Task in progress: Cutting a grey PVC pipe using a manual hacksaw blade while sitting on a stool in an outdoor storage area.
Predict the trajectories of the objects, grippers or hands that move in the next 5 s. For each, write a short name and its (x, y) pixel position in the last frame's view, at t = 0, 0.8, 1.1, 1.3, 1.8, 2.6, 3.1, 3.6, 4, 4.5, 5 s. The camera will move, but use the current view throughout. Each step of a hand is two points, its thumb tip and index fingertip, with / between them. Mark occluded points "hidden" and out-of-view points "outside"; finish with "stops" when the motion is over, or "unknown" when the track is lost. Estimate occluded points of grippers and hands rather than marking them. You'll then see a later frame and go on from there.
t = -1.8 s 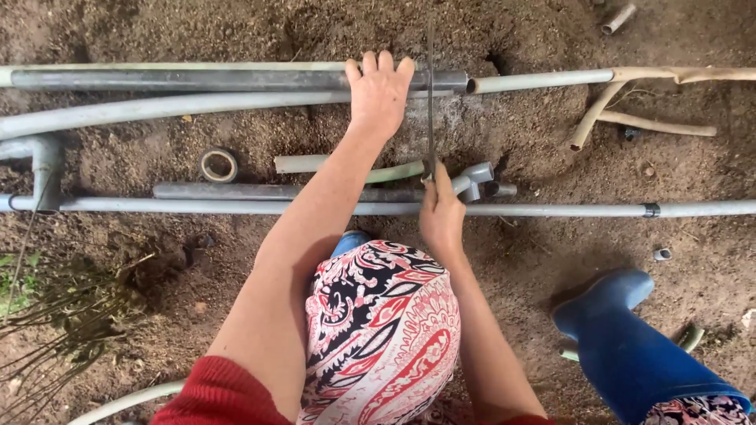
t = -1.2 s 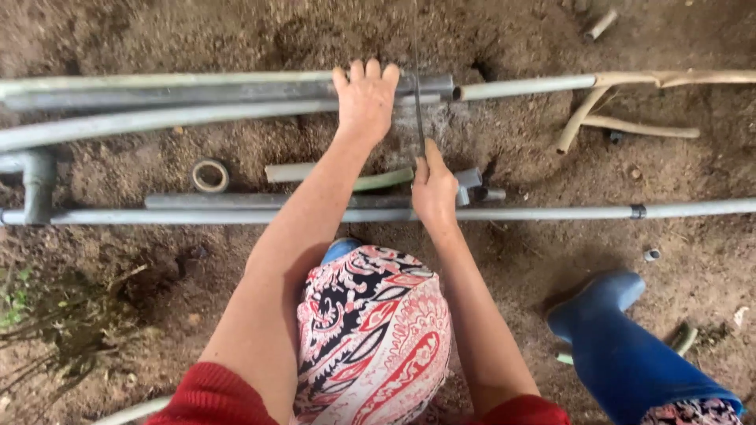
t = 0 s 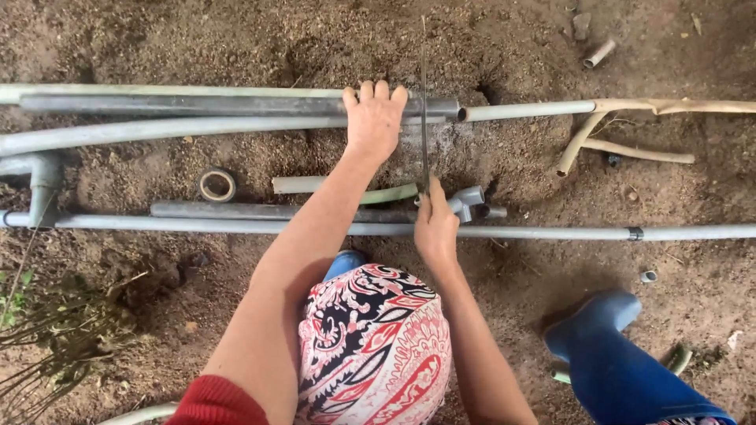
hacksaw blade: (424, 112) (424, 117) (424, 106) (424, 111) (425, 122) (421, 129) (419, 132) (418, 133) (419, 118) (418, 96) (417, 90)
left hand: (381, 119)/(396, 107) (379, 125)/(397, 98) (378, 126)/(397, 102) (377, 125)/(398, 101) (377, 123)/(397, 96) (374, 123)/(391, 103) (373, 123)/(395, 100) (392, 125)/(390, 99) (388, 125)/(394, 89) stops
right hand: (424, 198)/(431, 176) (424, 208)/(429, 185) (425, 186)/(433, 164) (426, 204)/(431, 183) (430, 202)/(434, 180) (424, 206)/(430, 184) (421, 217)/(430, 193) (422, 215)/(427, 190) (420, 215)/(430, 193) (417, 171)/(426, 150) (419, 172)/(430, 148)

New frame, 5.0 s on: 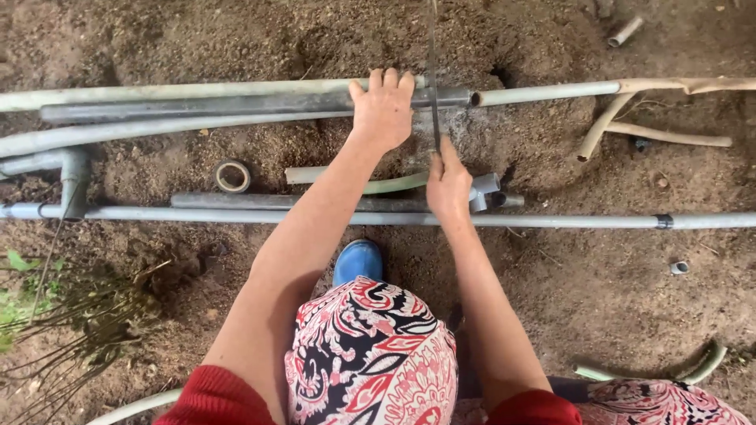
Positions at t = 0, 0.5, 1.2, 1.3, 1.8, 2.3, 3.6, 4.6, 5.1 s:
hacksaw blade: (432, 77) (434, 83) (431, 79) (432, 78) (436, 87) (433, 81) (434, 99) stops
left hand: (407, 112)/(409, 78) (397, 117)/(408, 74) (397, 112)/(404, 77) (396, 112)/(404, 77) (396, 121)/(407, 81) (395, 112)/(403, 83) (397, 118)/(402, 85) (390, 111)/(402, 83) (398, 114)/(403, 83)
right hand: (435, 160)/(446, 136) (435, 165)/(445, 144) (435, 159)/(445, 134) (435, 161)/(445, 136) (435, 171)/(444, 149) (435, 162)/(439, 139) (439, 195)/(445, 171) stops

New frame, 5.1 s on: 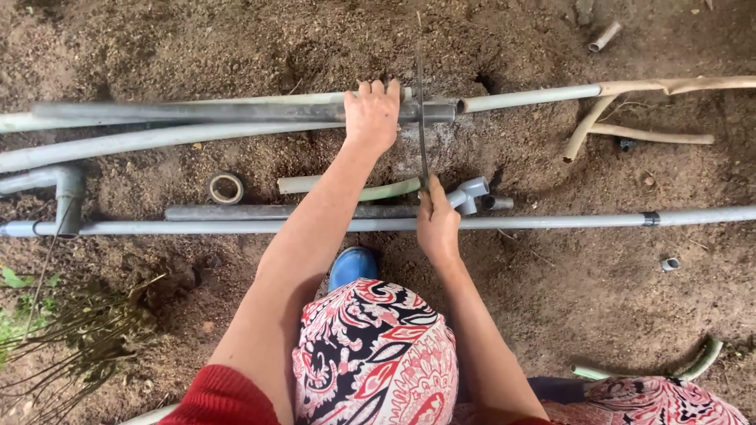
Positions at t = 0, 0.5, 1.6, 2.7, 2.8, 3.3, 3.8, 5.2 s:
right hand: (426, 196)/(433, 175) (430, 205)/(437, 182) (429, 208)/(433, 185) (431, 206)/(431, 179) (432, 207)/(434, 183) (427, 179)/(437, 159) (426, 180)/(435, 158) (429, 208)/(432, 185)

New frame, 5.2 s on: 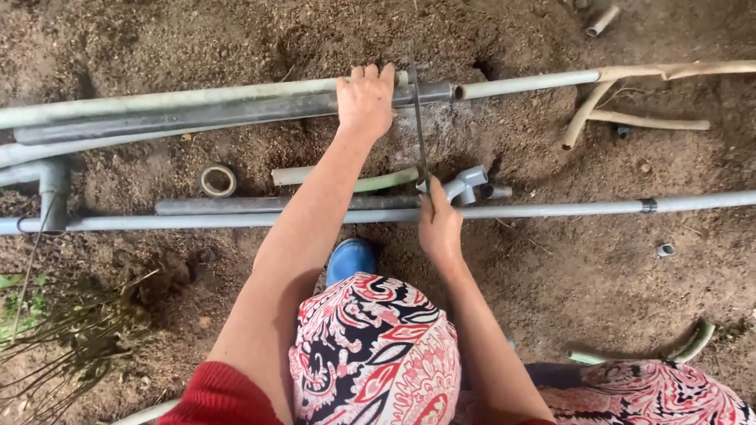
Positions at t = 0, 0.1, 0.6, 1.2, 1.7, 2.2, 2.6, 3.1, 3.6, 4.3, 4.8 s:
dark grey PVC pipe: (234, 112) (235, 112) (235, 112) (236, 112) (236, 114) (234, 112) (233, 112) (235, 119) (254, 138) (255, 143) (229, 84)
hacksaw blade: (417, 104) (418, 93) (415, 85) (417, 96) (415, 91) (414, 91) (414, 89) (413, 97) (417, 106) stops
left hand: (383, 109)/(386, 78) (382, 110)/(387, 76) (382, 111)/(386, 79) (387, 112)/(386, 72) (387, 114)/(386, 77) (388, 112)/(385, 80) (384, 112)/(384, 80) (386, 117)/(382, 80) (390, 123)/(387, 81) (390, 127)/(383, 81) (373, 119)/(375, 94)
right hand: (426, 198)/(429, 175) (430, 184)/(428, 162) (425, 172)/(431, 151) (429, 194)/(434, 164) (426, 185)/(432, 158) (427, 181)/(429, 155) (425, 177)/(427, 148) (423, 187)/(429, 161) (425, 192)/(430, 168) (432, 189)/(436, 163) (415, 202)/(427, 172)

